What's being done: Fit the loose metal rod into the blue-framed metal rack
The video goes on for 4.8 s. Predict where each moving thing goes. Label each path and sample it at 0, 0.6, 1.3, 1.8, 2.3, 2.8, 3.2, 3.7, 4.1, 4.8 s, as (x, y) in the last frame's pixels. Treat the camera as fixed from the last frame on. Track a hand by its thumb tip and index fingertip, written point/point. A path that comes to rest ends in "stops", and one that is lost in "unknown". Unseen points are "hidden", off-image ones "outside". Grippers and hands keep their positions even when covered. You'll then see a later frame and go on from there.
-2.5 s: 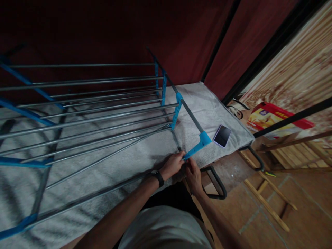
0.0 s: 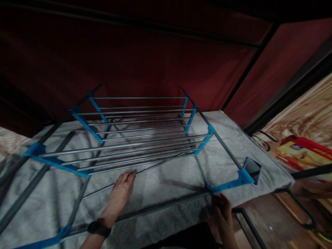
silver metal rod: (145, 170) (138, 183) (151, 193) (144, 200) (142, 200) (148, 196) (147, 191) (114, 189) (98, 187) (106, 181)
left hand: (130, 181)/(137, 174) (117, 193)/(124, 189) (123, 203)/(126, 197) (109, 214)/(114, 208) (88, 220)/(91, 211) (62, 221)/(35, 214) (60, 216)/(62, 203) (120, 196)/(122, 190) (137, 192)/(137, 188) (147, 185)/(145, 184)
right hand: (216, 203)/(220, 196) (212, 204)/(212, 199) (196, 175)/(196, 174) (197, 177)/(200, 177) (197, 177)/(201, 179) (198, 177)/(199, 176) (197, 177)/(196, 175) (179, 183)/(181, 182) (171, 187)/(172, 187) (180, 185)/(181, 185)

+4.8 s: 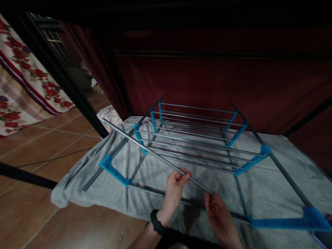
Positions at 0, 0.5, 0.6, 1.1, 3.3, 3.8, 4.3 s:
silver metal rod: (161, 158) (154, 161) (153, 158) (158, 156) (212, 160) (211, 141) (204, 138)
left hand: (191, 173)/(187, 173) (188, 176)/(185, 178) (190, 178)/(187, 180) (190, 177)/(187, 176) unknown
right hand: (213, 194)/(214, 194) (212, 196)/(213, 194) (208, 197)/(209, 195) (213, 196)/(213, 195) (223, 154)/(217, 152) (197, 164)/(192, 161) (204, 150)/(198, 148)

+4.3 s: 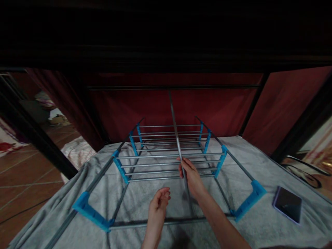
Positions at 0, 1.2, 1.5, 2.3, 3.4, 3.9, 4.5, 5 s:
silver metal rod: (179, 151) (176, 218) (175, 219) (172, 222) (174, 222) (174, 219) (170, 224) (167, 226)
left hand: (169, 191)/(169, 191) (154, 226)/(150, 226) (156, 224)/(152, 227) (161, 224)/(156, 228) (160, 217)/(161, 221) (160, 218)/(162, 219) (114, 218)/(117, 222) (99, 227)/(97, 232)
right hand: (180, 161)/(177, 161) (188, 220)/(187, 219) (190, 220)/(188, 219) (192, 221)/(190, 222) (203, 224)/(196, 218) (204, 223)/(197, 218) (193, 221)/(187, 212) (141, 224)/(136, 220)

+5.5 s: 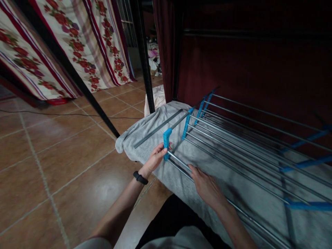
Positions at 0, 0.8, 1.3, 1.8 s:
left hand: (168, 149)/(171, 147) (169, 150)/(170, 149) (170, 154)/(170, 151) (172, 157)/(170, 155)

